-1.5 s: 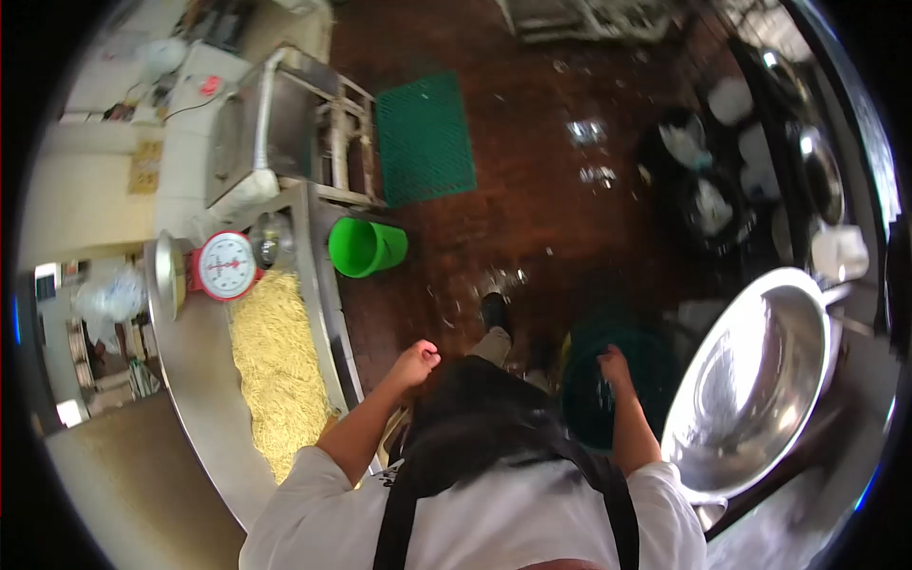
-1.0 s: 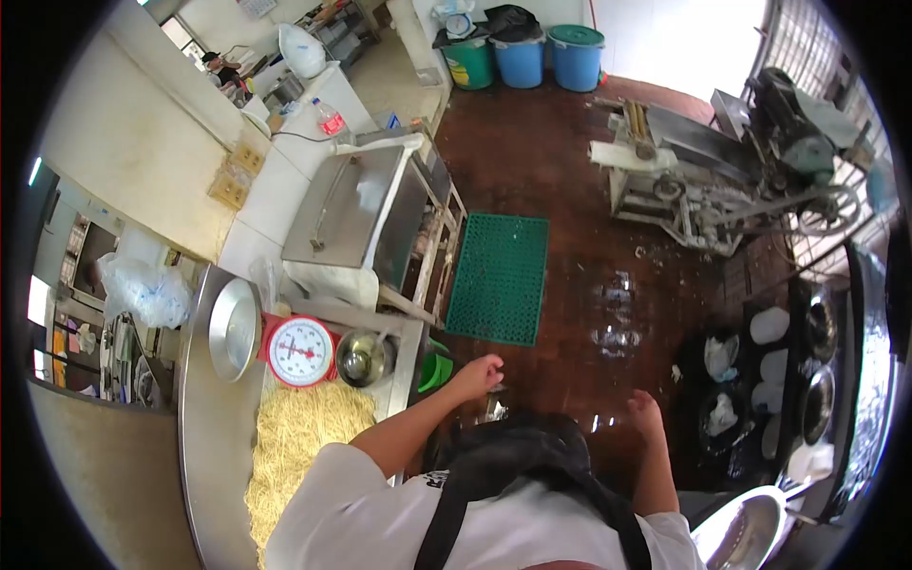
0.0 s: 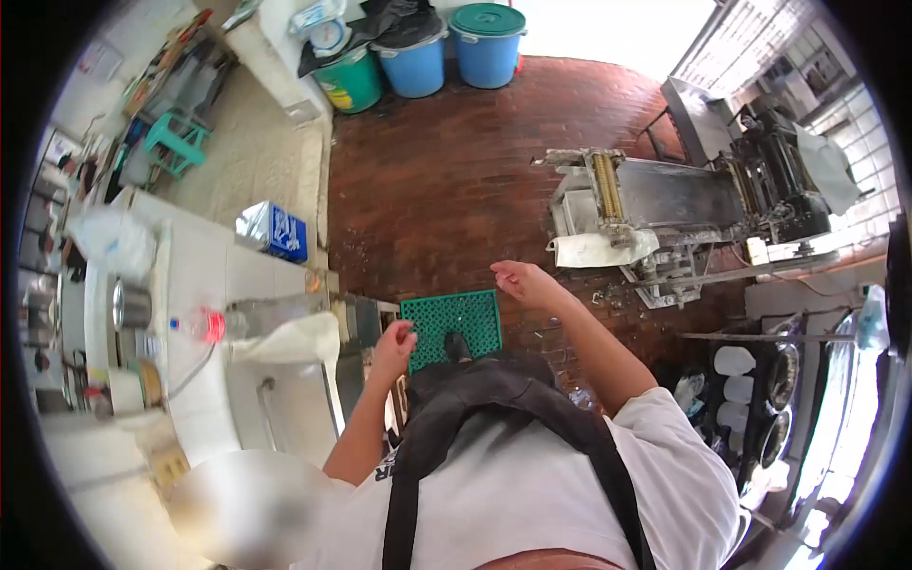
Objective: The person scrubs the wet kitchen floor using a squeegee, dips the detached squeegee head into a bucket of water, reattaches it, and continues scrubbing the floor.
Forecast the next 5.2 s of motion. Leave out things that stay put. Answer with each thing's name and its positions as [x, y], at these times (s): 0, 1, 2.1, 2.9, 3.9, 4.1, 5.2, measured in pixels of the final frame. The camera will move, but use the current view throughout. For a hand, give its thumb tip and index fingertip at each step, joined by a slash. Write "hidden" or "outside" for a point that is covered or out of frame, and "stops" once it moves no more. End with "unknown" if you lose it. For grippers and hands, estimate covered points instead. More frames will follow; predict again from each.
red-handled floor squeegee with green head: [519, 63] [519, 63] [519, 63] [599, 21] [568, 86] [602, 96] [625, 104]
left hand: [414, 336]/[410, 327] [434, 65]/[435, 64] outside [595, 23]/[595, 25] [528, 74]/[529, 79] [573, 95]/[573, 98] [594, 97]/[598, 100]
right hand: [501, 284]/[495, 270] [522, 24]/[520, 24] [616, 21]/[618, 25] outside [523, 45]/[513, 51] [565, 66]/[557, 70] [589, 58]/[580, 60]

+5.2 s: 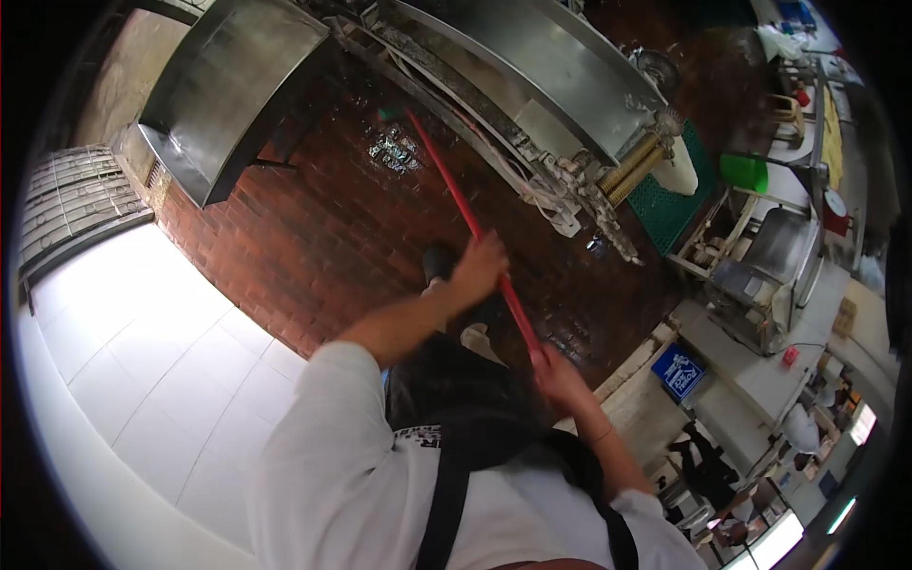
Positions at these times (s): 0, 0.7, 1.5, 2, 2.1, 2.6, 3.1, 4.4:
red-handled floor squeegee with green head: [470, 221] [457, 219] [459, 227] [477, 248] [458, 231] [474, 250] [450, 226] [456, 251]
left hand: [499, 274]/[501, 265] [489, 273]/[482, 261] [501, 265]/[491, 260] [506, 281]/[507, 267] [493, 268]/[495, 254] [506, 278]/[503, 266] [487, 261]/[482, 248] [494, 288]/[496, 287]
right hand: [533, 353]/[531, 356] [513, 342]/[513, 336] [542, 333]/[542, 323] [556, 346]/[557, 336] [544, 334]/[546, 325] [562, 350]/[563, 338] [541, 329]/[543, 320] [548, 370]/[547, 362]

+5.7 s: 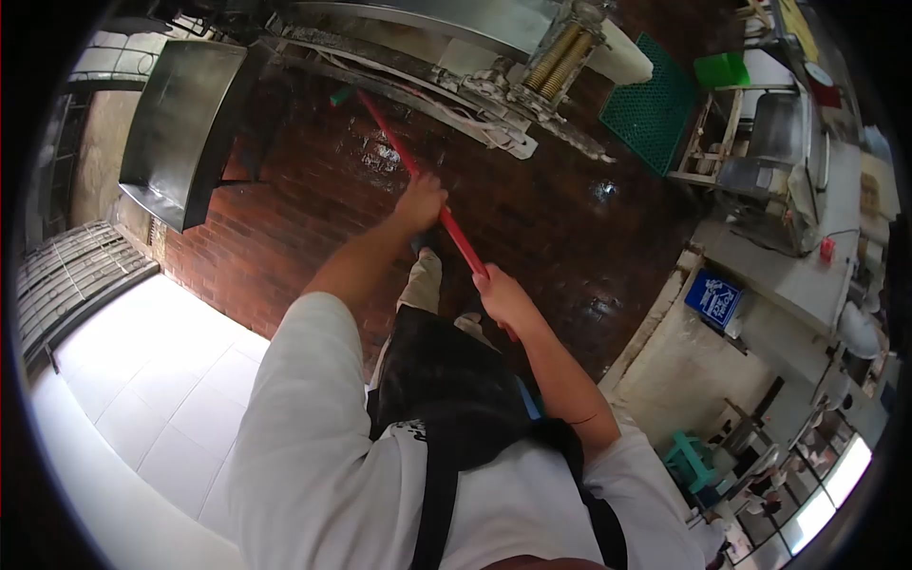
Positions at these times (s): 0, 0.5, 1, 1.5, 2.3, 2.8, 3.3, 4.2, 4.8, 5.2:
red-handled floor squeegee with green head: [423, 187] [549, 319] [415, 287] [453, 234] [455, 275] [458, 250] [451, 227] [493, 310] [610, 326] [608, 300]
left hand: [449, 211]/[444, 205] [587, 358]/[586, 350] [439, 304]/[435, 298] [471, 268]/[470, 260] [475, 308]/[474, 297] [478, 289]/[475, 278] [480, 264]/[476, 253] [516, 369]/[519, 365] [599, 373]/[596, 368] [591, 328]/[588, 323]
right hand: [481, 277]/[482, 280] [639, 414]/[640, 406] [499, 371]/[503, 376] [494, 326]/[495, 331] [496, 372]/[495, 386] [503, 350]/[500, 365] [498, 320]/[500, 335] [545, 430]/[543, 431] [626, 432]/[619, 433] [616, 393]/[608, 393]

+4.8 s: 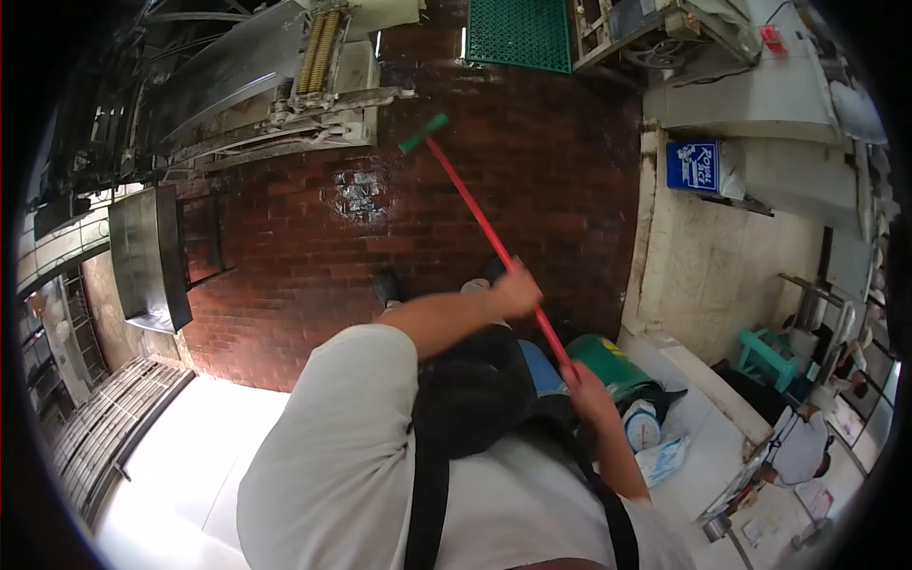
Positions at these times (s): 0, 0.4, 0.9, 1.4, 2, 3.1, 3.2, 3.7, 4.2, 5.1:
red-handled floor squeegee with green head: [499, 248] [501, 221] [624, 304] [568, 170] [515, 76] [749, 169] [762, 177] [635, 100] [764, 141] [719, 114]
left hand: [525, 306]/[523, 301] [509, 260]/[504, 256] [644, 358]/[640, 355] [563, 209]/[559, 205] [512, 94]/[508, 90] [748, 202]/[747, 202] [759, 208]/[758, 207] [613, 124]/[608, 121] [762, 164]/[758, 163] [733, 147]/[730, 147]
right hand: [567, 368]/[568, 371] [556, 322]/[553, 324] [694, 407]/[687, 409] [634, 272]/[626, 275] [582, 140]/[582, 149] [824, 217]/[823, 216] [826, 212]/[825, 211] [704, 145]/[699, 160] [823, 170]/[819, 164] [806, 146]/[801, 141]

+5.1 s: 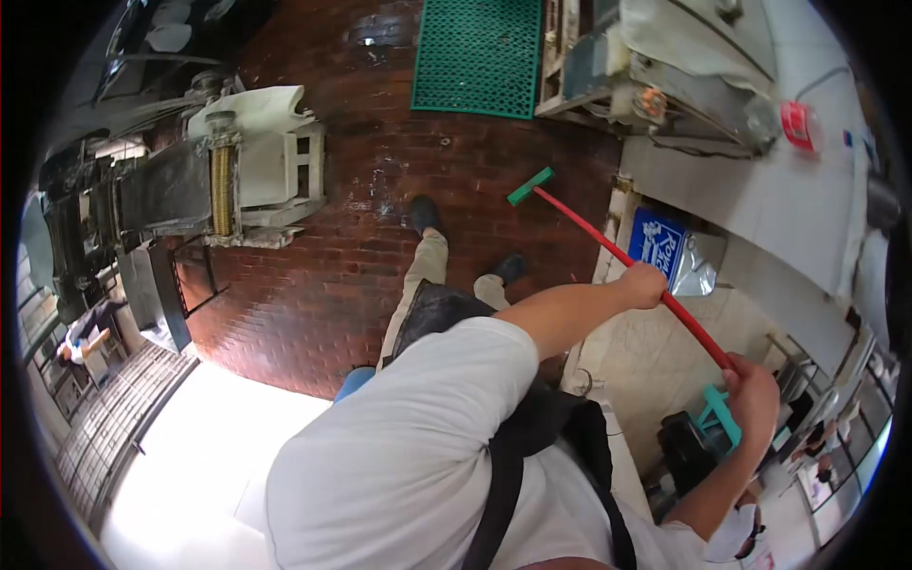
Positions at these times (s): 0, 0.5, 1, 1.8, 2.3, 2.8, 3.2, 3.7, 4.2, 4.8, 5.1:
red-handled floor squeegee with green head: [636, 268] [372, 130] [435, 112] outside outside outside hidden outside [138, 62] [162, 53] [190, 10]
left hand: [655, 300]/[652, 298] [413, 155]/[407, 148] [484, 149]/[477, 145] outside outside outside unknown
right hand: [732, 375]/[734, 358] [436, 192]/[443, 177] [527, 199]/[550, 215] outside unknown

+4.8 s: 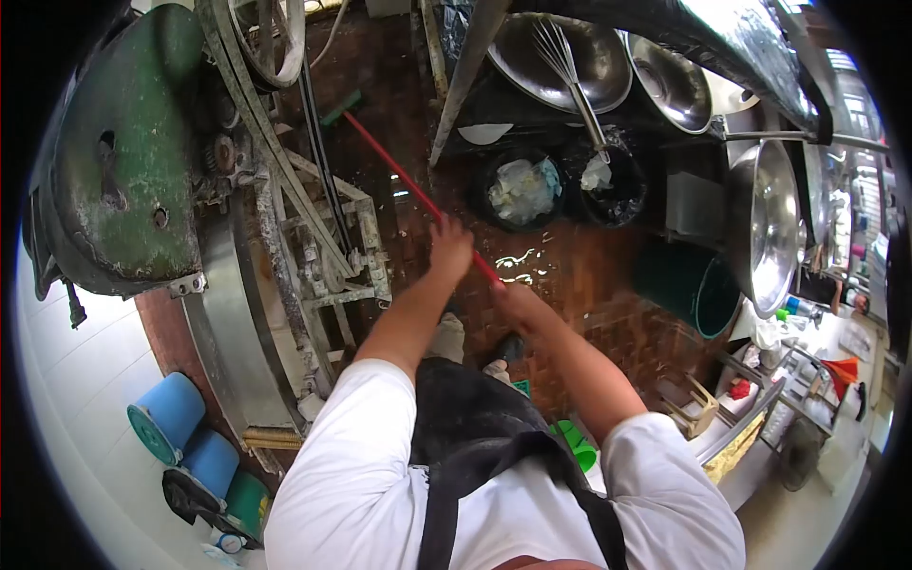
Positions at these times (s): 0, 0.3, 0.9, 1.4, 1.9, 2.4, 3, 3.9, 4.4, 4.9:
red-handled floor squeegee with green head: [430, 207] [493, 283] [445, 243] [557, 342] [517, 310] [600, 380] [602, 413] [589, 421] [580, 421] [572, 425]
left hand: [471, 250]/[463, 237] [538, 338]/[537, 336] [458, 265]/[455, 254] [581, 381]/[581, 379] [519, 325]/[515, 318] [607, 397]/[604, 392] [590, 389]/[593, 382] [573, 391]/[578, 384] [566, 395]/[574, 383] [560, 394]/[566, 386]
right hand: [493, 284]/[501, 297] [571, 377]/[576, 385] [481, 306]/[484, 311] [624, 412]/[625, 413] [564, 377]/[565, 375] [644, 443]/[645, 441] [644, 475]/[636, 473] [629, 487]/[622, 488] [622, 490]/[615, 488] [611, 494]/[604, 492]

